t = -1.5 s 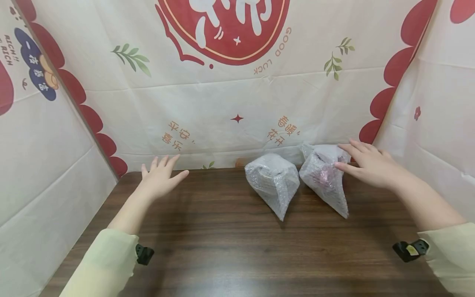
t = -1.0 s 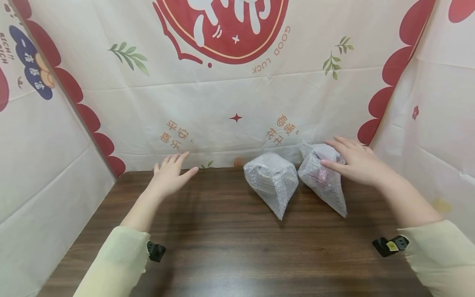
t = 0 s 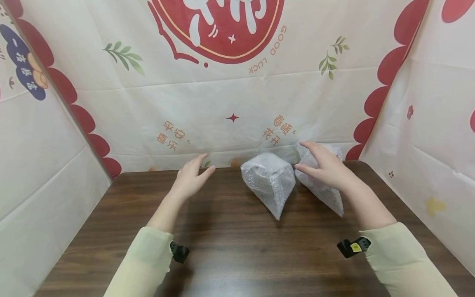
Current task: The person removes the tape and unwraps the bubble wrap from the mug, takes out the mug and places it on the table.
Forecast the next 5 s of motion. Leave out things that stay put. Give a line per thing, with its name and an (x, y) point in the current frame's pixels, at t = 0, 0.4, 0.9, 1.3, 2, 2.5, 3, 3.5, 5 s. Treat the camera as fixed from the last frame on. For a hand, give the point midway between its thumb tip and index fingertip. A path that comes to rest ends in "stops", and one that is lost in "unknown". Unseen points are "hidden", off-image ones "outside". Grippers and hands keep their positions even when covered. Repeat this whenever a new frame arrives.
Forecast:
left hand: (219, 159) (228, 163) (240, 168) (247, 169) (255, 171) (258, 171) stops
right hand: (305, 154) (294, 159) (286, 167) (284, 168) (281, 171) (280, 172) stops

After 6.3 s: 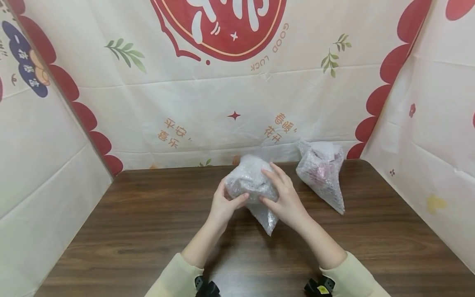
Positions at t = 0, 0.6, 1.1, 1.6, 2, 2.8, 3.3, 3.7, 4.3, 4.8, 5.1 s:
bubble wrap sheet: (252, 188) (251, 200) (252, 205) (251, 208) stops
left hand: (251, 184) (250, 195) (250, 199) (249, 201) (249, 202) (249, 199) stops
right hand: (269, 185) (268, 197) (269, 202) (268, 205) (268, 205) (275, 202) (279, 202) stops

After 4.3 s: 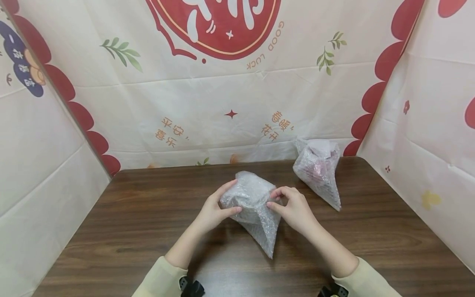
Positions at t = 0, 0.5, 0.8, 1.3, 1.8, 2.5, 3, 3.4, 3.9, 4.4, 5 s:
left hand: (246, 195) (247, 194) (246, 194) (246, 194) (243, 192) (233, 184) (226, 181) (221, 180) (218, 182) (209, 175) (222, 181)
right hand: (277, 202) (277, 203) (278, 200) (282, 198) (285, 194) (285, 193) (283, 195) (276, 201) stops

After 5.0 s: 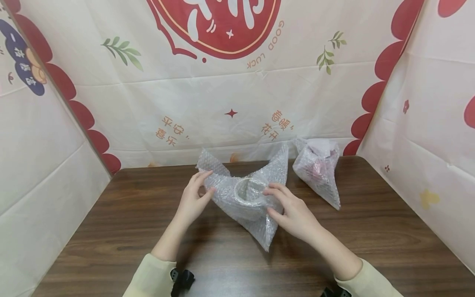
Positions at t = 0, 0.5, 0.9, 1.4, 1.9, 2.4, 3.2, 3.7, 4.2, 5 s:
bubble wrap sheet: (248, 208) (247, 208) (245, 208) (245, 208) (244, 209) (244, 212) (246, 214) (247, 216) (248, 218) (249, 221)
left hand: (221, 180) (218, 178) (218, 184) (213, 187) (211, 183) (210, 203) (200, 207) (191, 206) (199, 223) (204, 225)
right hand: (273, 201) (280, 196) (286, 194) (294, 189) (301, 183) (305, 182) (309, 190) (316, 196) (318, 199) (314, 217)

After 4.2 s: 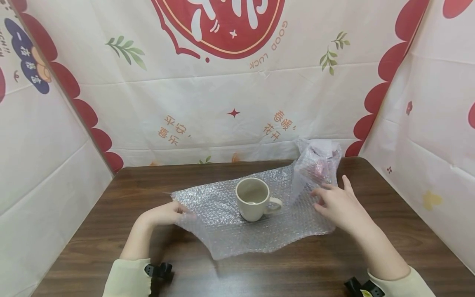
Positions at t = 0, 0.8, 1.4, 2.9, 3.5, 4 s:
left hand: (201, 222) (206, 225) (205, 226) (208, 206) (215, 187) (222, 183)
right hand: (320, 200) (316, 217) (313, 225) (312, 212) (306, 200) (299, 194)

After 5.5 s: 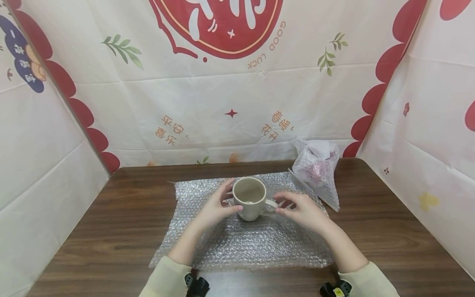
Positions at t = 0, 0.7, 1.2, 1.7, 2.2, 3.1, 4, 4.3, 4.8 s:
beige ceramic mug: (249, 199) (250, 199) (249, 198) (247, 197) (241, 197) (209, 199) (180, 196) (173, 196) (163, 195)
left hand: (246, 192) (251, 194) (251, 194) (248, 193) (241, 194) (210, 197) (180, 193) (172, 194) (163, 192)
right hand: (281, 205) (281, 208) (280, 208) (278, 207) (272, 206) (242, 204) (212, 200) (204, 199) (195, 198)

